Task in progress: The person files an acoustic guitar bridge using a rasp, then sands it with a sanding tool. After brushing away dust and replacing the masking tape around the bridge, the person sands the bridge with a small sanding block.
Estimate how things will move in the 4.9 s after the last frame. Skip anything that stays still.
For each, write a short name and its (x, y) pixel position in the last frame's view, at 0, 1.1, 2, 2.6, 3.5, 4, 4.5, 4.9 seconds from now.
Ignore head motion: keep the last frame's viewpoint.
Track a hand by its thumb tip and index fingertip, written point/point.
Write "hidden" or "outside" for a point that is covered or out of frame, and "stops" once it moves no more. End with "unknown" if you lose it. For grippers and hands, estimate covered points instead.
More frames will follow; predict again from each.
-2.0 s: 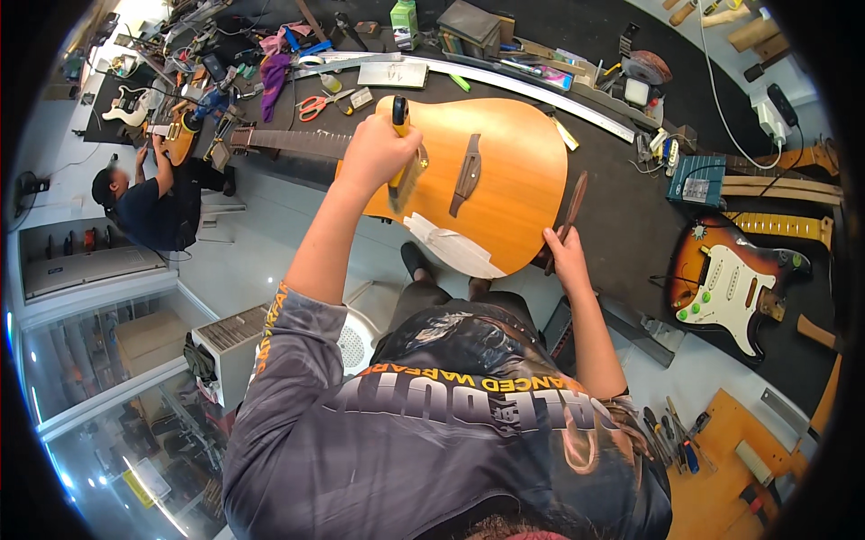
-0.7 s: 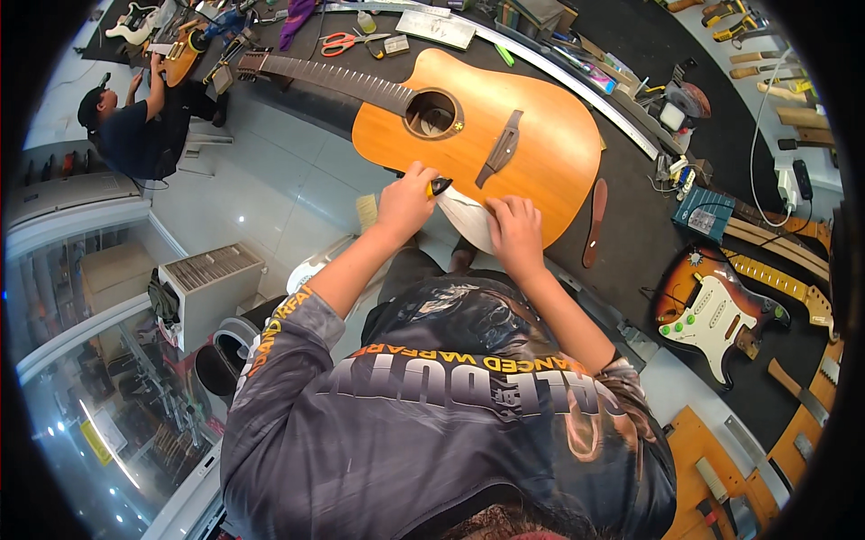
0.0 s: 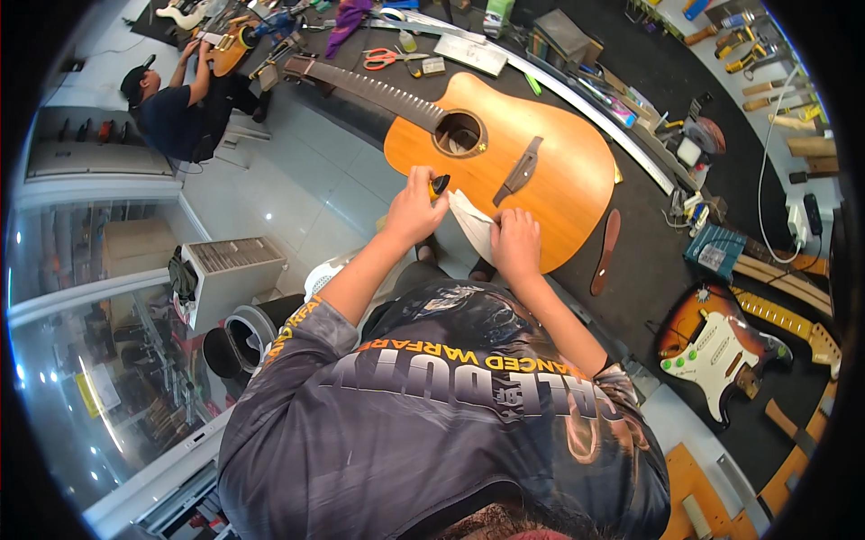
yellow-handled paintbrush: (411, 205) (337, 61) (373, 59) stops
white masking tape strip: (474, 209) (510, 221) (500, 221) (474, 177) (459, 139) (458, 139) (437, 119) (438, 112)
left hand: (443, 188)/(432, 175) (373, 57)/(382, 50) (493, 215)/(494, 211) (478, 165)/(474, 169) (481, 116)/(477, 117) (470, 135)/(482, 123) (445, 134)/(466, 117) (434, 131)/(461, 111)
right hand: (492, 224)/(498, 220) (518, 246)/(534, 234) (497, 245)/(518, 233) (471, 215)/(496, 212) (444, 193)/(442, 197) (433, 189)/(445, 192) (464, 189)/(466, 186) (437, 149)/(436, 147)

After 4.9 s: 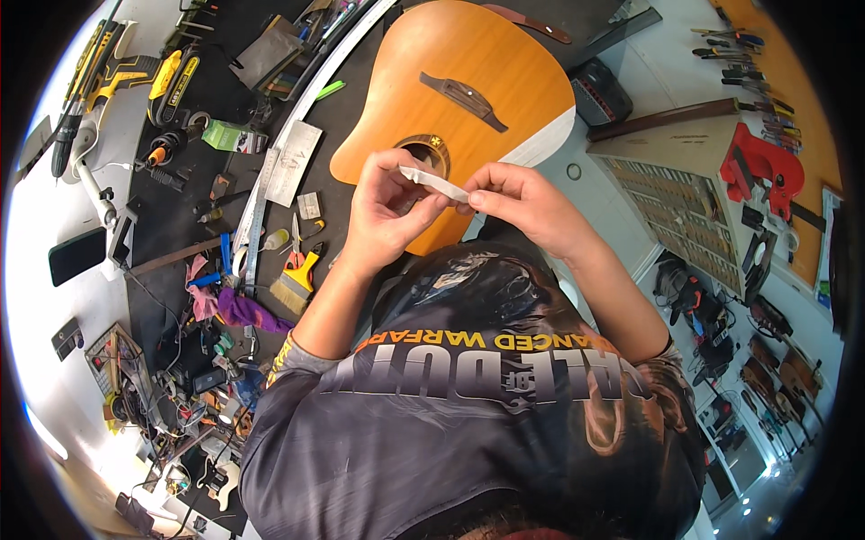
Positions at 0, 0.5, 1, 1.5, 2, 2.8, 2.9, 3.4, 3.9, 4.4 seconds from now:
white masking tape strip: (447, 189) (449, 192) (455, 194) (505, 207) (574, 216) (623, 240) (628, 240) (633, 240) (624, 230) (610, 227)
left hand: (441, 198)/(416, 163) (454, 205)/(421, 165) (463, 205)/(426, 166) (512, 221)/(483, 173) (585, 232)/(555, 183) (632, 242)/(601, 188) (634, 243)/(604, 187) (638, 247)/(617, 189) (628, 233)/(608, 185) (592, 211)/(582, 211)
right hand: (472, 194)/(462, 196) (472, 196)/(464, 197) (482, 202)/(474, 202) (532, 216)/(523, 213) (594, 226)/(585, 219) (634, 223)/(619, 217) (638, 222)/(621, 223) (639, 242)/(626, 245) (631, 241)/(621, 231) (634, 237)/(626, 223)

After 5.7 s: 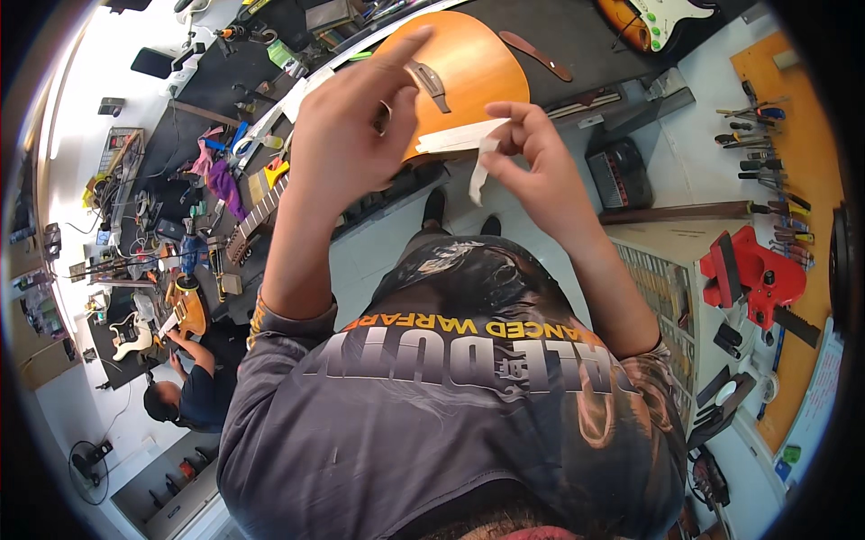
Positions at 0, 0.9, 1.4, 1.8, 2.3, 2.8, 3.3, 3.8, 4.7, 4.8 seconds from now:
white masking tape strip: (482, 165) (430, 129) (414, 96) (422, 92) stops
left hand: (416, 104)/(435, 83) (389, 129)/(380, 118) (400, 76)/(402, 66) (417, 73)/(414, 58) (418, 75)/(413, 58) (416, 74)/(411, 57) (417, 74)/(415, 57) (416, 71)/(412, 56) (416, 115)/(434, 101) (413, 109)/(428, 92)
right hand: (484, 153)/(489, 114) (491, 128)/(494, 132) (444, 120)/(453, 123) (453, 122)/(460, 125) (455, 124)/(462, 128) (456, 123)/(460, 129) (456, 125)/(461, 129) (457, 126)/(462, 130) stops

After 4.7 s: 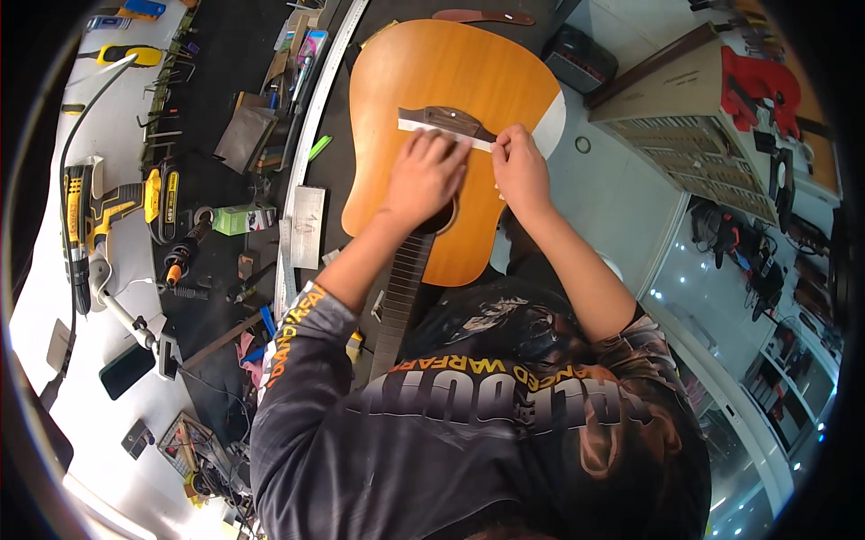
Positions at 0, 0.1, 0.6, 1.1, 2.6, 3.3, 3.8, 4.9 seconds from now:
white masking tape strip: (542, 127) (542, 127) (542, 127) (542, 127) (548, 129) (557, 140) (554, 173) (606, 146)
left hand: (455, 161)/(463, 135) (446, 158)/(449, 129) (456, 157)/(456, 130) (459, 155)/(446, 127) (488, 195)/(484, 168) (500, 204)/(496, 185) (494, 179)/(492, 171) (539, 185)/(556, 180)
right hand: (499, 141)/(506, 138) (507, 144)/(512, 137) (508, 173)/(498, 146) (558, 120)/(561, 100) (534, 100)/(528, 87) (543, 86)/(540, 82) (535, 136)/(530, 116) (659, 73)/(652, 53)

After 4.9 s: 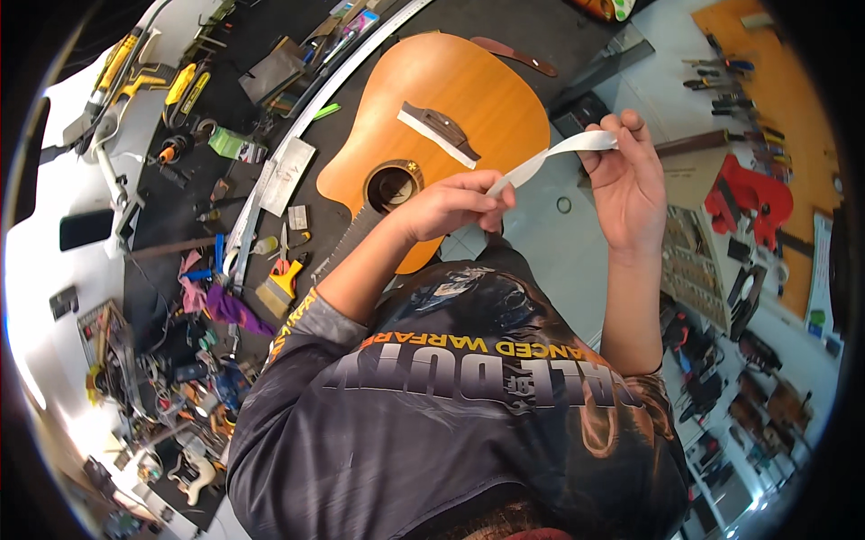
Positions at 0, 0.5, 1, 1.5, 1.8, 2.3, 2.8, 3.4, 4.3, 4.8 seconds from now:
white masking tape strip: (542, 158) (437, 159) (432, 144) stops
white masking tape strip: (516, 164) (516, 164) (516, 164) (516, 164) (516, 164) (516, 164) (516, 164) (516, 164) (517, 177) (512, 195)
left hand: (492, 197)/(511, 201) (390, 139)/(402, 136) (393, 111)/(393, 107) (395, 114)/(389, 102) (396, 116)/(388, 103) (392, 113)/(384, 101) (407, 163)/(420, 139) (448, 180)/(440, 141) (472, 204)/(469, 170) (437, 201)/(430, 174)
right hand: (627, 131)/(627, 114) (500, 172)/(505, 169) (479, 172)/(487, 171) (482, 174)/(491, 173) (481, 174)/(489, 175) (489, 183)/(495, 183) (429, 187)/(443, 153) (475, 210)/(481, 177) (533, 151)/(533, 155) (510, 160)/(513, 159)

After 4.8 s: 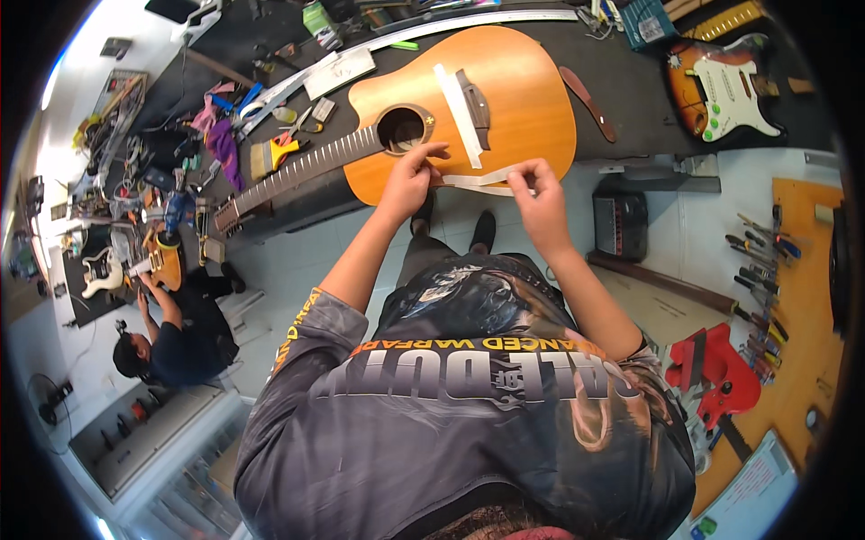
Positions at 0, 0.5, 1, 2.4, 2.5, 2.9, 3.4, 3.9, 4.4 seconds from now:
white masking tape strip: (482, 178) (453, 158) (513, 115) (499, 92) (500, 92) (498, 91) (496, 84) (487, 80) (489, 87)
left hand: (435, 166)/(446, 143) (435, 174)/(440, 168) (461, 91)/(461, 91) (483, 79)/(483, 69) (482, 79)/(483, 68) (485, 78)/(486, 66) (479, 83)/(487, 75) (477, 109)/(488, 92) (473, 85)/(484, 70)
right hand: (514, 168)/(518, 170) (481, 134)/(489, 136) (548, 147)/(562, 149) (512, 158)/(528, 158) (512, 158)/(528, 158) (512, 159)/(528, 159) (513, 157)/(526, 149) (487, 140)/(503, 117) (499, 153)/(504, 122)

